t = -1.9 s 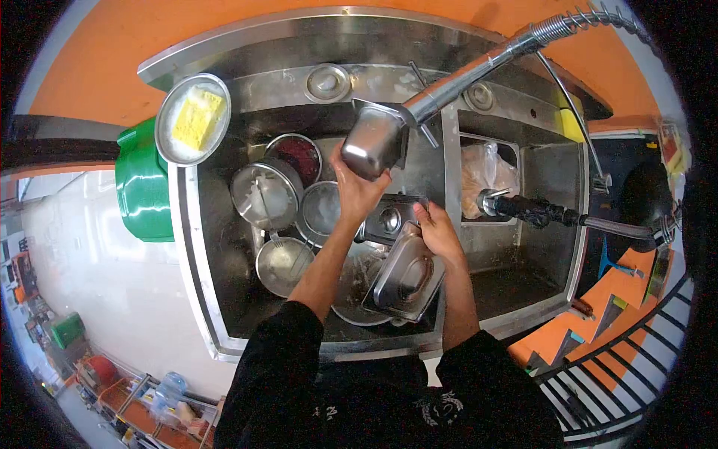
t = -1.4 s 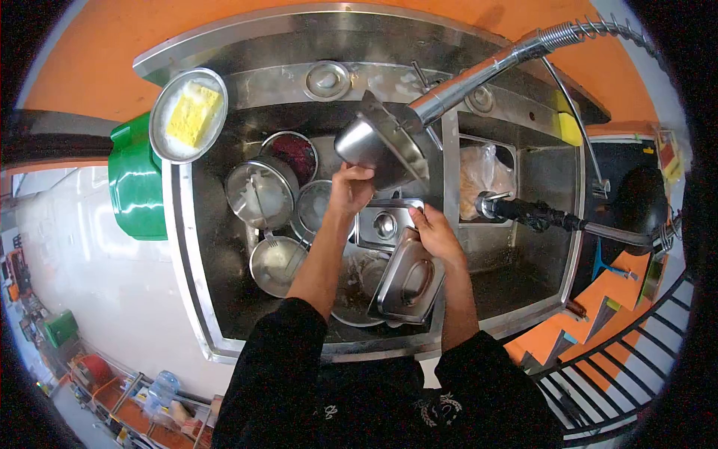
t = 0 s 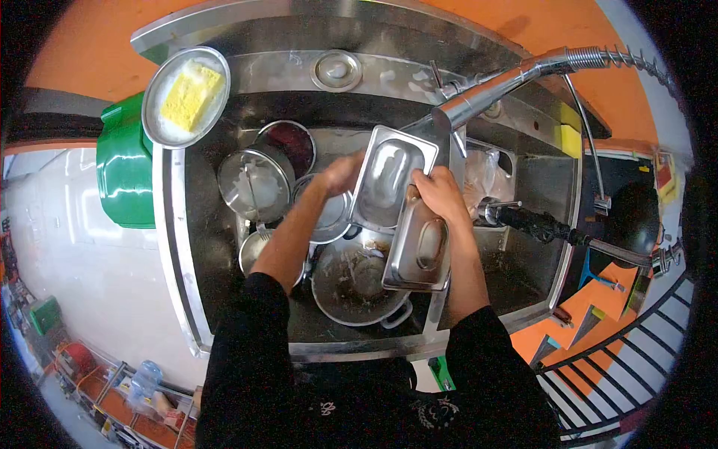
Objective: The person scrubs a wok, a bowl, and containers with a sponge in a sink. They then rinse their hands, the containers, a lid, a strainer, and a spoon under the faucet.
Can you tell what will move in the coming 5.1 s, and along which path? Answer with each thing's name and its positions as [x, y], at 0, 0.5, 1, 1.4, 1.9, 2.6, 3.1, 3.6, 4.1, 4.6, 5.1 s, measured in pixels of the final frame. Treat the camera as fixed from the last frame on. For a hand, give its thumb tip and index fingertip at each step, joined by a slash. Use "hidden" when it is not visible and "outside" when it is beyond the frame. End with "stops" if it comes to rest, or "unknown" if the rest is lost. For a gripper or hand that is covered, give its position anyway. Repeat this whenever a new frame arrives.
deep rectangular steel container: [392, 177] [413, 140] [401, 135] [385, 143] [388, 144] [395, 140] [394, 142] [390, 142] [388, 141] [389, 144] [382, 151]
large rectangular steel lid: [420, 241] [402, 226] [392, 218] [386, 224] [390, 228] [386, 228] [385, 228] [383, 226] [394, 223] [394, 222] [401, 223]
left hand: [369, 149]/[381, 159] [405, 126]/[395, 114] [378, 161]/[379, 162] [369, 157]/[372, 154] [343, 149]/[339, 146] [409, 145]/[411, 134] [404, 141]/[408, 130] [403, 145]/[405, 130] [408, 140]/[408, 118] [412, 132]/[407, 125] [382, 127]/[379, 105]
right hand: [411, 171]/[419, 187] [429, 153]/[432, 170] [424, 149]/[424, 168] [402, 157]/[402, 176] [407, 157]/[409, 178] [395, 152]/[403, 167] [391, 153]/[401, 165] [386, 155]/[392, 156] [395, 151]/[400, 147] [391, 155]/[400, 157] [401, 152]/[405, 164]

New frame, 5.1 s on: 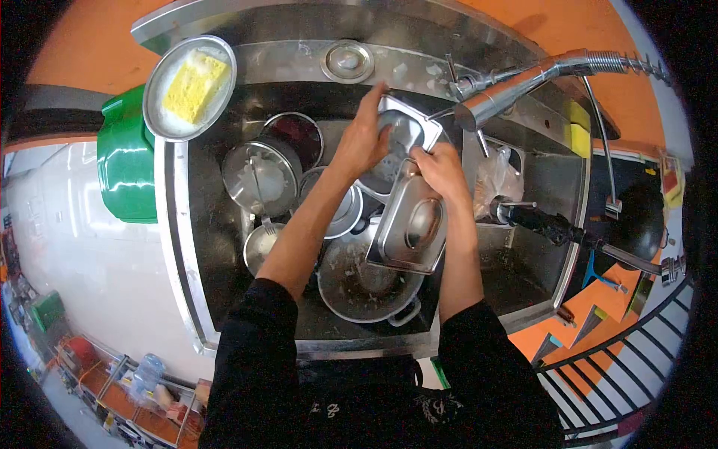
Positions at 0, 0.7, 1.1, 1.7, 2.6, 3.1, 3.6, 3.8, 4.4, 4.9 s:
deep rectangular steel container: [395, 146] [400, 137] [420, 139] [406, 144] [369, 150] [400, 141] [384, 151] [373, 161] [317, 203] [308, 234]
small rectangular steel lid: hidden hidden hidden hidden hidden hidden hidden hidden [386, 133] [358, 185]
large rectangular steel lid: [413, 220] [398, 219] [401, 225] [392, 229] [401, 231] [403, 228] [380, 231] [390, 241] [424, 176] [401, 255]
left hand: [396, 121]/[393, 98] [370, 141]/[369, 140] [382, 140]/[367, 125] [383, 167]/[387, 159] [345, 185]/[362, 157] [350, 173]/[352, 139] [347, 149]/[363, 146] [340, 129]/[342, 141] [338, 246]/[340, 215] [321, 272]/[330, 249]
right hand: [415, 147]/[417, 159] [418, 155]/[423, 175] [436, 158]/[436, 174] [424, 160]/[425, 184] [419, 149]/[398, 170] [428, 150]/[414, 166] [413, 174]/[408, 167] [429, 188]/[414, 187] [394, 110]/[407, 120] [377, 178]/[392, 184]

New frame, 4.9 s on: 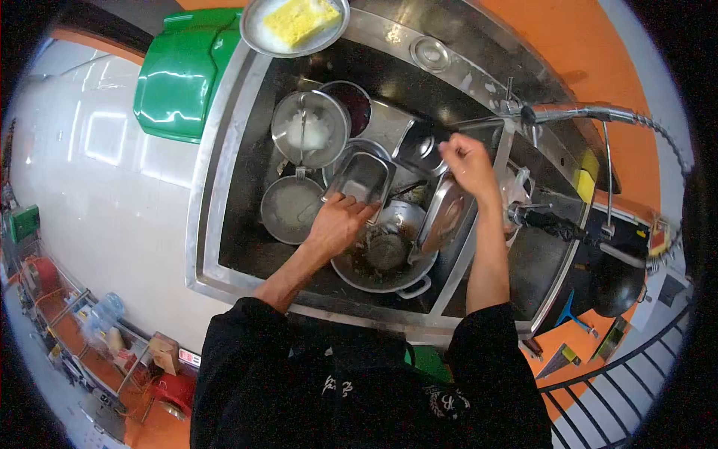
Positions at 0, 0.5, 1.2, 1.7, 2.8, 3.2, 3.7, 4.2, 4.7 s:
deep rectangular steel container: [359, 182] [344, 196] [451, 137] [498, 114] [351, 247] [331, 244] [319, 289] [323, 300] [319, 279]
small rectangular steel lid: [422, 149] [369, 267] [439, 258] [449, 228] [384, 236] [355, 244] [336, 270] [344, 273] [339, 246]
large rectangular steel lid: [442, 219] [428, 357] [429, 322] [435, 294] [435, 328] [433, 322] [423, 294] [415, 289] [386, 241]
left hand: [360, 221]/[377, 201] [354, 234]/[359, 226] [440, 189]/[453, 180] [476, 166]/[506, 161] [348, 233]/[343, 208] [334, 270]/[340, 252] [338, 279]/[322, 250] [353, 286]/[347, 261] [354, 262]/[343, 214]
right hand: [441, 147]/[449, 157] [397, 295]/[423, 301] [456, 265]/[456, 271] [453, 235]/[455, 242] [420, 252]/[413, 205] [391, 264]/[386, 189] [369, 279]/[364, 266] [399, 236]/[408, 212] [340, 212]/[354, 213]

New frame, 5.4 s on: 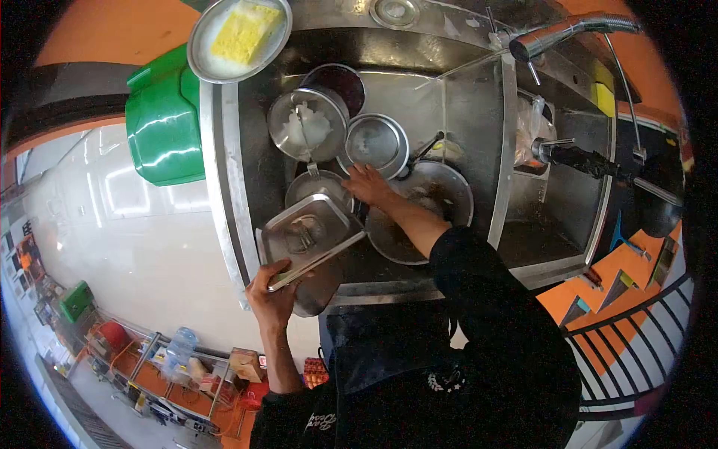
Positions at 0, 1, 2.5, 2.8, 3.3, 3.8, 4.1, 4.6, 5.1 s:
deep rectangular steel container: [312, 275] [327, 278] [331, 288] [331, 292] [332, 289] [332, 288] [331, 285] [329, 282] [329, 278]
small rectangular steel lid: [303, 232] [318, 237] [325, 246] [323, 249] [323, 245] [325, 243] [323, 242] [323, 239] [319, 234]
large rectangular steel lid: [319, 260] [335, 262] [341, 267] [341, 267] [339, 263] [340, 261] [340, 259] stops
round mesh strainer with wire handle: [319, 191] [459, 106] [418, 108] [430, 96] [428, 106] [453, 100] [461, 78] [460, 86] [438, 84]
left hand: [305, 272]/[283, 262] [322, 275]/[300, 268] [325, 281]/[306, 272] [326, 283]/[306, 276] [326, 280]/[306, 272] [326, 280]/[305, 270] [326, 277]/[307, 268] [328, 276]/[308, 265] [328, 271]/[307, 261]
right hand: [350, 188]/[345, 179] [458, 35]/[463, 55] [449, 155]/[446, 132] [448, 141]/[444, 134] [439, 159]/[441, 157] [456, 137]/[468, 126] [470, 129]/[495, 102] [475, 126]/[491, 82] [472, 92]/[459, 59]

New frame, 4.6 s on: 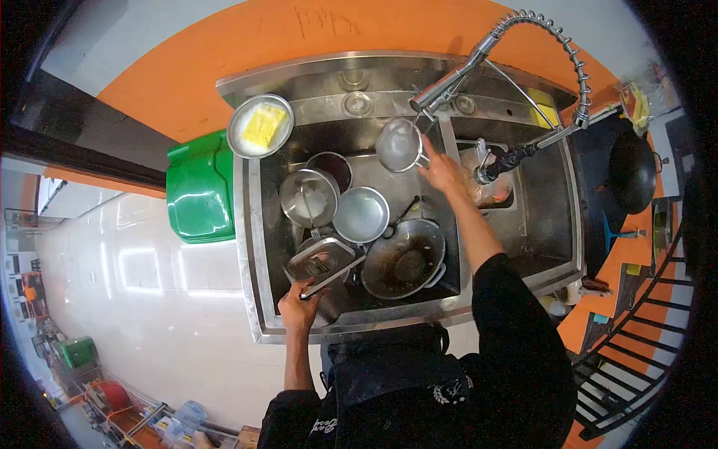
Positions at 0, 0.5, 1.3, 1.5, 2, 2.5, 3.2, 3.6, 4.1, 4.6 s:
small rectangular steel lid: [320, 262] [317, 260] [309, 259] stops
round mesh strainer with wire handle: [399, 145] [389, 147] [378, 155] [383, 150] [399, 149] [396, 139] [391, 138] [395, 143] [403, 139] [405, 143]
right hand: [420, 171]/[424, 137] [413, 149]/[401, 128] [406, 143]/[384, 133] [410, 148]/[398, 132] [411, 142]/[398, 132] [410, 130]/[385, 121] [410, 128]/[383, 116] [411, 133]/[381, 124] [421, 136]/[401, 114] [423, 133]/[396, 122]

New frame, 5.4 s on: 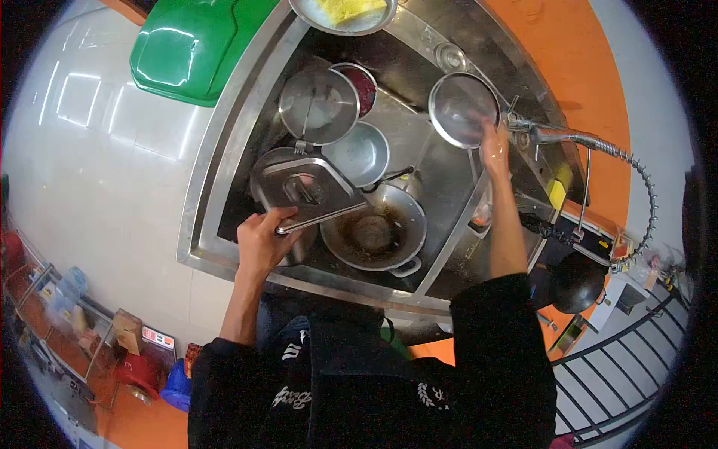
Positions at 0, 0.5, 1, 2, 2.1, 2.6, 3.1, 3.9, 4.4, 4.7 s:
deep rectangular steel container: [298, 239] [323, 244] [325, 244] [311, 246] [302, 248] [294, 246] [297, 246] [310, 233] [312, 241] [306, 253]
small rectangular steel lid: [303, 189] [343, 193] [340, 191] [320, 189] [311, 179] [306, 180] [315, 180] [334, 184] [337, 190] [335, 195]
large rectangular steel lid: [323, 217] [360, 224] [362, 210] [350, 215] [341, 213] [320, 218] [318, 231] [334, 230] [333, 239] [332, 243]
round mesh strainer with wire handle: [463, 110] [380, 143] [468, 181] [415, 116] [396, 106] [323, 124] [342, 123] [364, 148] [370, 151] [368, 153]
long dark metal spoon: [394, 175] [394, 175] [394, 175] [394, 175] [394, 175] [394, 175] [394, 175] [405, 183] [421, 164] [448, 145]
left hand: [299, 230]/[293, 211] [350, 235]/[339, 213] [351, 223]/[331, 203] [340, 224]/[322, 204] [335, 219]/[317, 200] [301, 204]/[291, 197] [295, 211]/[292, 205] [323, 215]/[317, 209] [323, 218]/[317, 212] [322, 225]/[316, 220]
right hand: [488, 116]/[487, 103] [385, 162]/[387, 154] [456, 188]/[453, 181] [385, 169]/[386, 131] [378, 167]/[366, 129] [298, 138]/[294, 131] [355, 156]/[351, 151] [388, 187]/[389, 186] [433, 144]/[436, 140] [470, 124]/[470, 122]

